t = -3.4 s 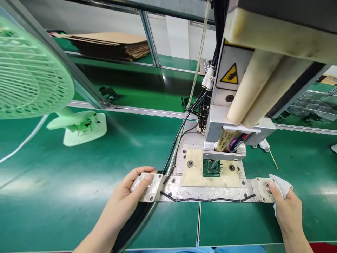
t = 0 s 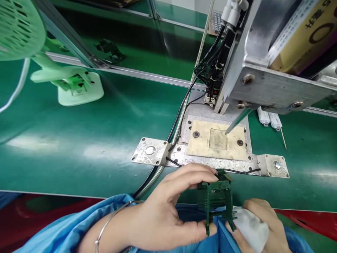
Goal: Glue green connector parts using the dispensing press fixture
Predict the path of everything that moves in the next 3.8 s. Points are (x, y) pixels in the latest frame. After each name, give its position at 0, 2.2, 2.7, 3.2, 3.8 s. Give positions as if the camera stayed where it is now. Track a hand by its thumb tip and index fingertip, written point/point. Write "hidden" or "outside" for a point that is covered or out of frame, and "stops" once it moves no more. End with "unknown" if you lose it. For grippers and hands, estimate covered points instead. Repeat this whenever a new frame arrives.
white wiping cloth: (252, 228) hidden hidden (289, 166) (288, 167)
green plastic connector: (216, 201) (169, 63) (178, 65) stops
green plastic connector: (110, 51) (110, 51) (108, 45) (141, 106) (175, 140)
left hand: (212, 232)/(222, 183) (166, 60)/(158, 50) (120, 52)/(119, 54) (139, 110)/(143, 108) (173, 134)/(169, 120)

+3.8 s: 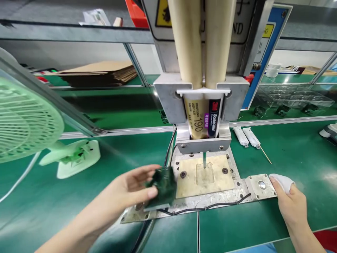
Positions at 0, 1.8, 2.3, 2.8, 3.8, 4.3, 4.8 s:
white wiping cloth: (283, 183) (263, 226) (238, 238) (221, 249) (224, 239) (235, 241) (228, 236)
green plastic connector: (162, 188) (206, 172) stops
right hand: (271, 179)/(273, 185) (273, 219)/(275, 249) (242, 232)/outside outside (222, 237)/(209, 248) (241, 231)/(227, 231) (233, 225)/(225, 235)

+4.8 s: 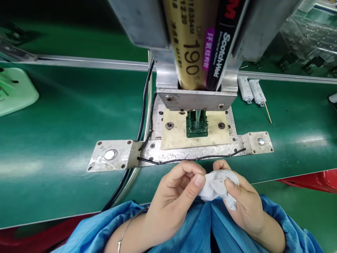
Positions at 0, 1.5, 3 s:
white wiping cloth: (220, 186) (226, 204) (266, 181)
green plastic connector: (197, 124) (197, 124) (189, 164)
left hand: (204, 176)/(206, 184) (217, 193)/(217, 190) (199, 166)/(193, 146)
right hand: (227, 178)/(215, 184) (235, 224)/(227, 211) (245, 183)/(248, 178)

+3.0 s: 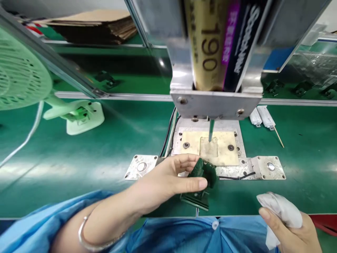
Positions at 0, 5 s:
white wiping cloth: (279, 213) (287, 172)
green plastic connector: (200, 183) (159, 79)
right hand: (255, 211)/(259, 207) (276, 169)/(272, 168)

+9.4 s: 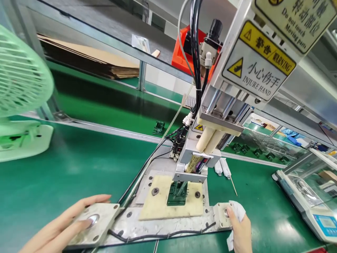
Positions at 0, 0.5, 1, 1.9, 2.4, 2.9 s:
white wiping cloth: (236, 214) (237, 217) (240, 220) (249, 225) outside outside
green plastic connector: (177, 193) (177, 193) (177, 193) (168, 232) outside outside
right hand: (229, 205)/(228, 204) (229, 207)/(228, 207) (229, 209)/(230, 209) (235, 218)/(239, 216) outside outside

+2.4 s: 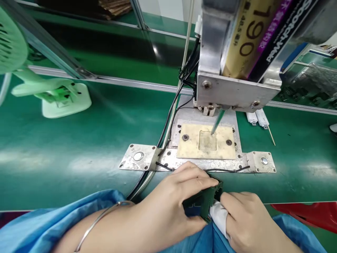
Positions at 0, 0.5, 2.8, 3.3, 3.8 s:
white wiping cloth: (220, 216) (268, 214) hidden hidden hidden
green plastic connector: (206, 199) (207, 211) (157, 74) stops
left hand: (202, 207)/(224, 186) (202, 245)/(203, 186) (126, 75)/(126, 76) (130, 78)/(129, 78) (132, 82)/(130, 83)
right hand: (228, 205)/(225, 226) (248, 210)/(252, 214) unknown

